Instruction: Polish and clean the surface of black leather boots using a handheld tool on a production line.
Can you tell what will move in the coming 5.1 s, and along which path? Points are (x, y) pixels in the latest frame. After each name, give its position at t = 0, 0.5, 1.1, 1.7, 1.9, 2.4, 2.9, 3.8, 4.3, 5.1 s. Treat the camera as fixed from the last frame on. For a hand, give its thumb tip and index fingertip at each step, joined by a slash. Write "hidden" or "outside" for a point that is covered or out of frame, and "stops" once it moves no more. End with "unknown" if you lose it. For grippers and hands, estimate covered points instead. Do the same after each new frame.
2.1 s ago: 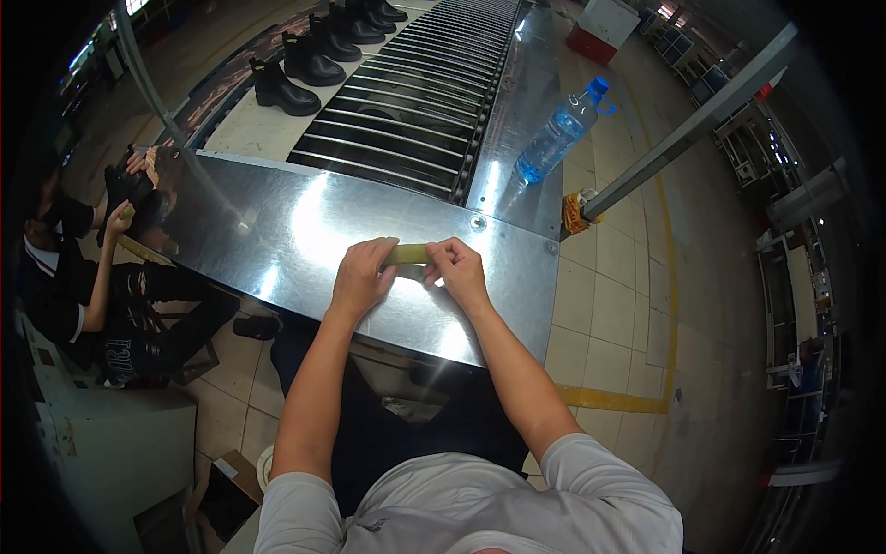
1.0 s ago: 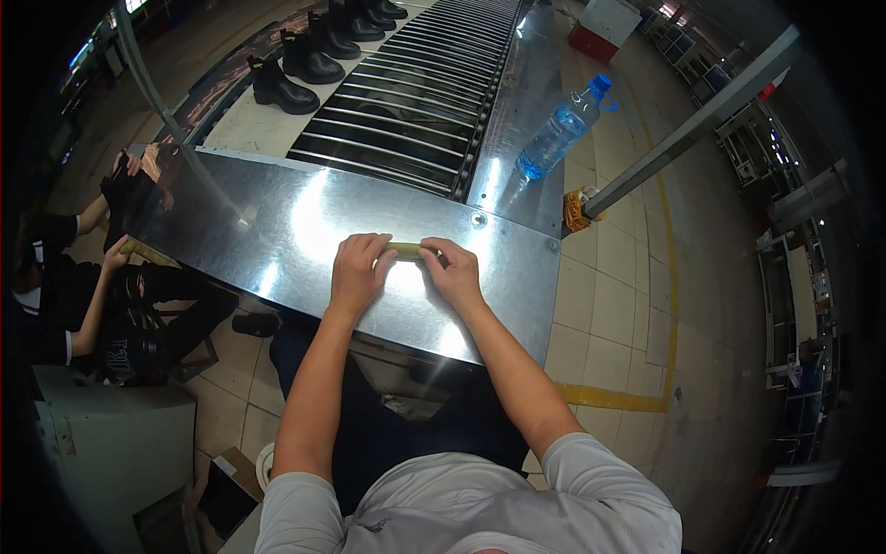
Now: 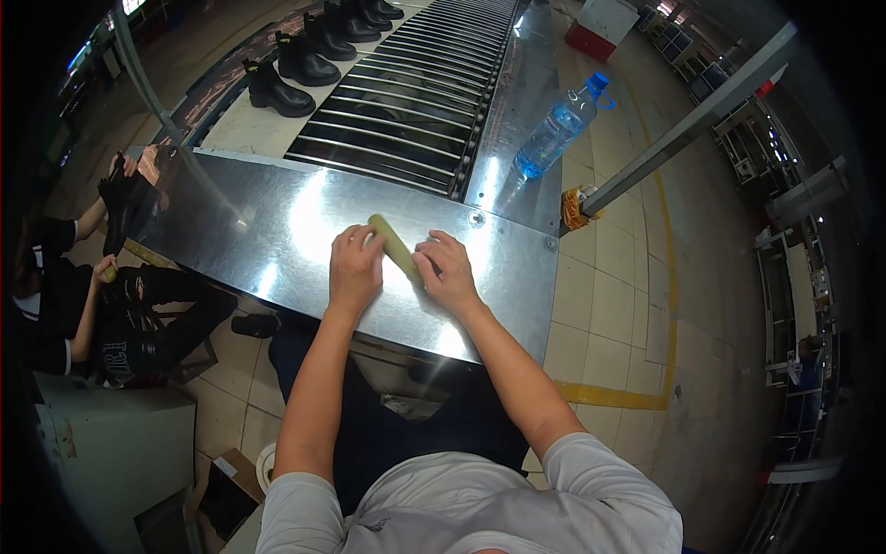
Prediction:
olive-green polishing stick: (396, 249) (396, 249) (399, 263) (387, 272) (399, 257) (402, 246) (398, 260) (402, 268) (398, 253) (386, 258)
left hand: (383, 255)/(384, 240) (391, 270)/(399, 246) (397, 268)/(395, 250) (399, 268)/(388, 246) (404, 274)/(398, 246) (397, 263)/(386, 244) (390, 260)/(384, 240) (397, 263)/(389, 234) (400, 273)/(395, 242) (388, 260)/(380, 239)

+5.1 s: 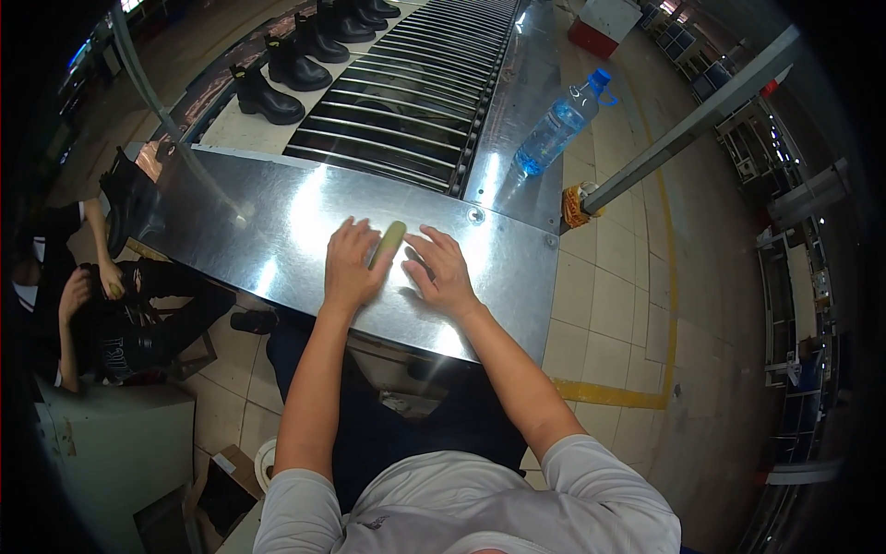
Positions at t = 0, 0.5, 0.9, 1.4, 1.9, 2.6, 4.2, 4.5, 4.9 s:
olive-green polishing stick: (385, 252) (394, 246) (399, 256) (396, 257) (401, 257) (382, 246) (392, 246) (403, 251) (395, 250)
left hand: (387, 254)/(379, 234) (391, 258)/(383, 232) (397, 264)/(396, 240) (400, 269)/(395, 241) (402, 270)/(396, 243) (379, 248)/(376, 225) (387, 253)/(384, 234) stops

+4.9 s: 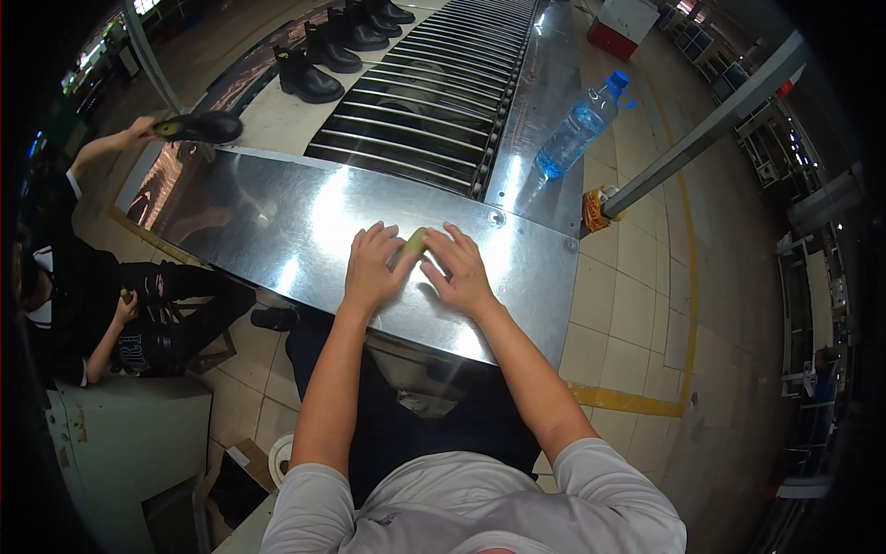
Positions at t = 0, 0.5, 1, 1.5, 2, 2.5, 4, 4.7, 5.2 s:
olive-green polishing stick: (411, 252) (409, 258) (405, 265) (399, 282) (412, 214) (383, 232) (399, 211) (460, 270) (455, 189)
black leather ankle boot: (307, 79) (307, 79) (307, 79) (307, 79) (307, 79) (302, 80) (359, 235) (372, 273) (368, 267)
left hand: (404, 253)/(398, 241) (403, 264)/(406, 245) (391, 253)/(392, 247) (383, 247)/(385, 240) (340, 214)/(345, 206) (300, 94)/(280, 95) (321, 291)/(342, 262) (353, 251)/(369, 253) (371, 267)/(379, 267)
right hand: (425, 265)/(426, 243) (416, 270)/(419, 240) (406, 287)/(407, 257) (400, 296)/(403, 267) (392, 205)/(391, 196) (367, 233)/(369, 215) (380, 206)/(377, 203) (438, 263)/(438, 251) (444, 155)/(438, 160)

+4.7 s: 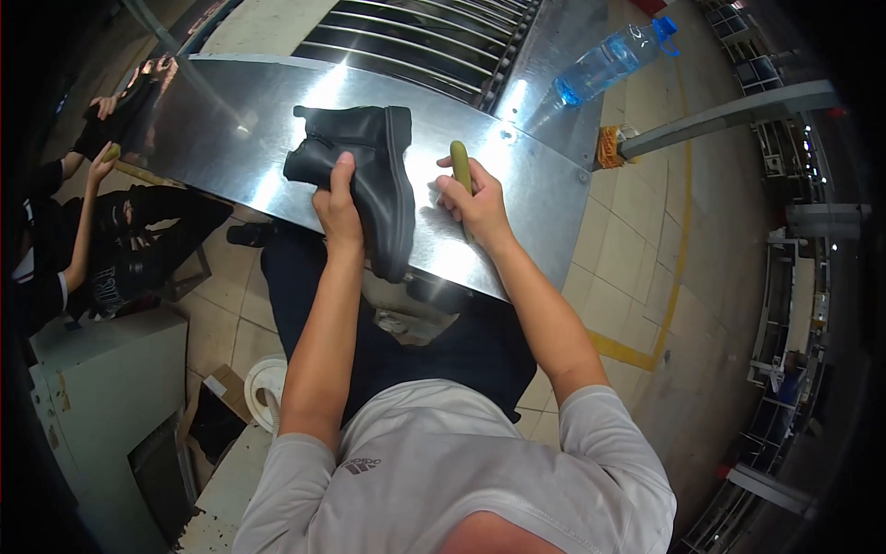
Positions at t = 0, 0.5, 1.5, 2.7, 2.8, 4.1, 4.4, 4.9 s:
olive-green polishing stick: (464, 187) (472, 94) (432, 100) (449, 222) (438, 315) (444, 167) (421, 153) (422, 141)
black leather ankle boot: (363, 177) (369, 177) (362, 167) (365, 180) (364, 183) (322, 226) (323, 225) (335, 210)
left hand: (341, 155)/(360, 160) (361, 174)/(370, 176) (366, 177)/(372, 177) (370, 169)/(374, 176) (368, 170)/(372, 177) (315, 284)/(284, 243) (329, 286)/(291, 236) (322, 269)/(300, 225)
right hand: (439, 176)/(440, 164) (465, 54)/(456, 60) (412, 80)/(408, 98) (419, 216)/(425, 224) (377, 310)/(407, 301) (458, 126)/(431, 152) (447, 113)/(420, 133) (414, 107)/(409, 129)

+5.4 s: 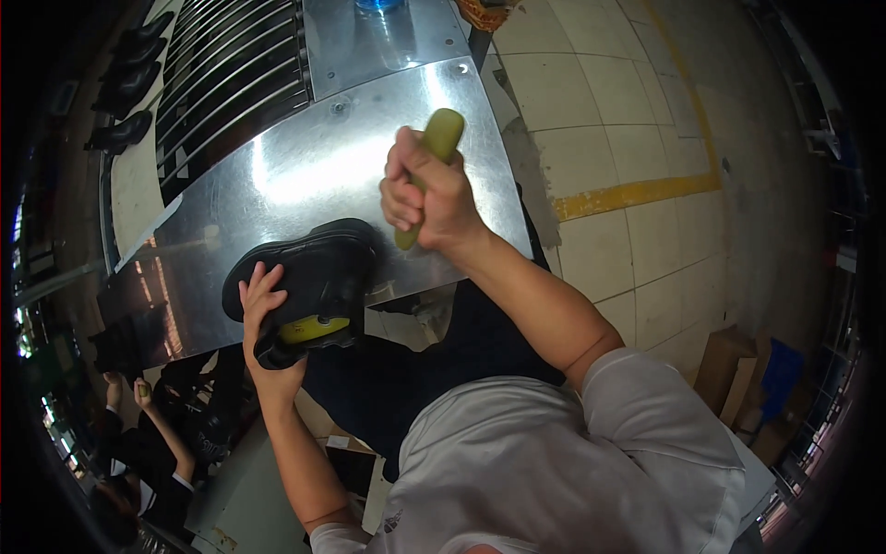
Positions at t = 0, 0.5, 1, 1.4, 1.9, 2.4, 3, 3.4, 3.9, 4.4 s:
olive-green polishing stick: (426, 177) (397, 173) (348, 182) (258, 204) (211, 237) (176, 286) (140, 235) (453, 83) (487, 152) (465, 163)
black leather ankle boot: (312, 284) (313, 287) (323, 303) (323, 296) (330, 279) (324, 264) (323, 265) (310, 241) (318, 251) (314, 227)
left hand: (317, 321)/(290, 294) (326, 322)/(282, 295) (331, 335)/(304, 325) (342, 333)/(317, 320) (360, 321)/(334, 307) (352, 317)/(329, 308) (341, 307)/(301, 282) (306, 282)/(265, 246) (387, 292)/(318, 270) (424, 230)/(385, 170)
right hand: (405, 130)/(396, 174) (365, 133)/(369, 169) (294, 172)/(323, 184) (222, 224)/(247, 222) (191, 257)/(209, 245) (165, 300)/(178, 288) (124, 245)/(138, 239) (399, 50)/(408, 69) (450, 114)/(433, 130) (460, 103)/(442, 124)

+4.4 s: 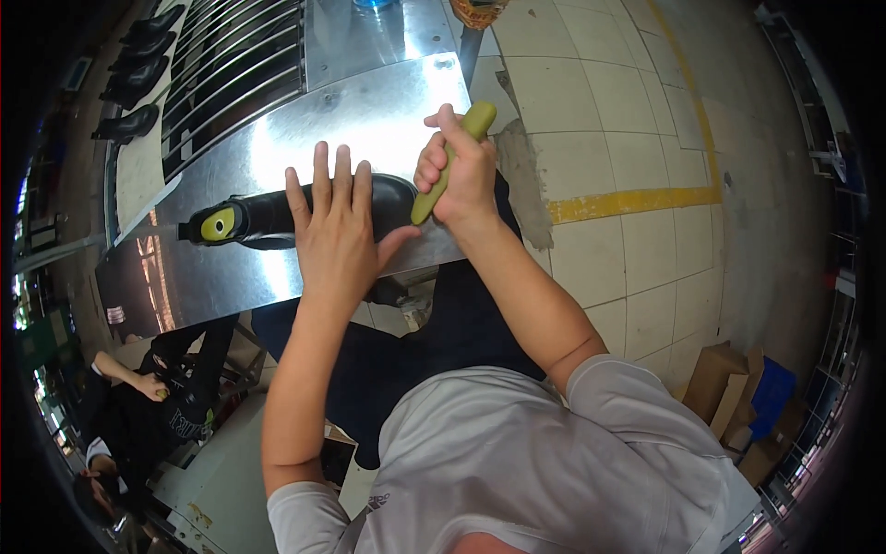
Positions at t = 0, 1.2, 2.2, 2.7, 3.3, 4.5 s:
olive-green polishing stick: (451, 163) (434, 125) (365, 109) (507, 191) (430, 115) (443, 82)
black leather ankle boot: (305, 215) (310, 228) (316, 227) (293, 214) (294, 234) (273, 334)
left hand: (407, 225)/(373, 166) (421, 212)/(385, 187) (419, 216)/(400, 212) (226, 246)/(186, 223) (281, 278)/(253, 243) (277, 343)/(266, 328)
right hand: (450, 106)/(433, 124) (407, 89)/(411, 115) (342, 73)/(350, 94) (504, 134)/(489, 143) (416, 68)/(410, 101) (414, 34)/(408, 50)

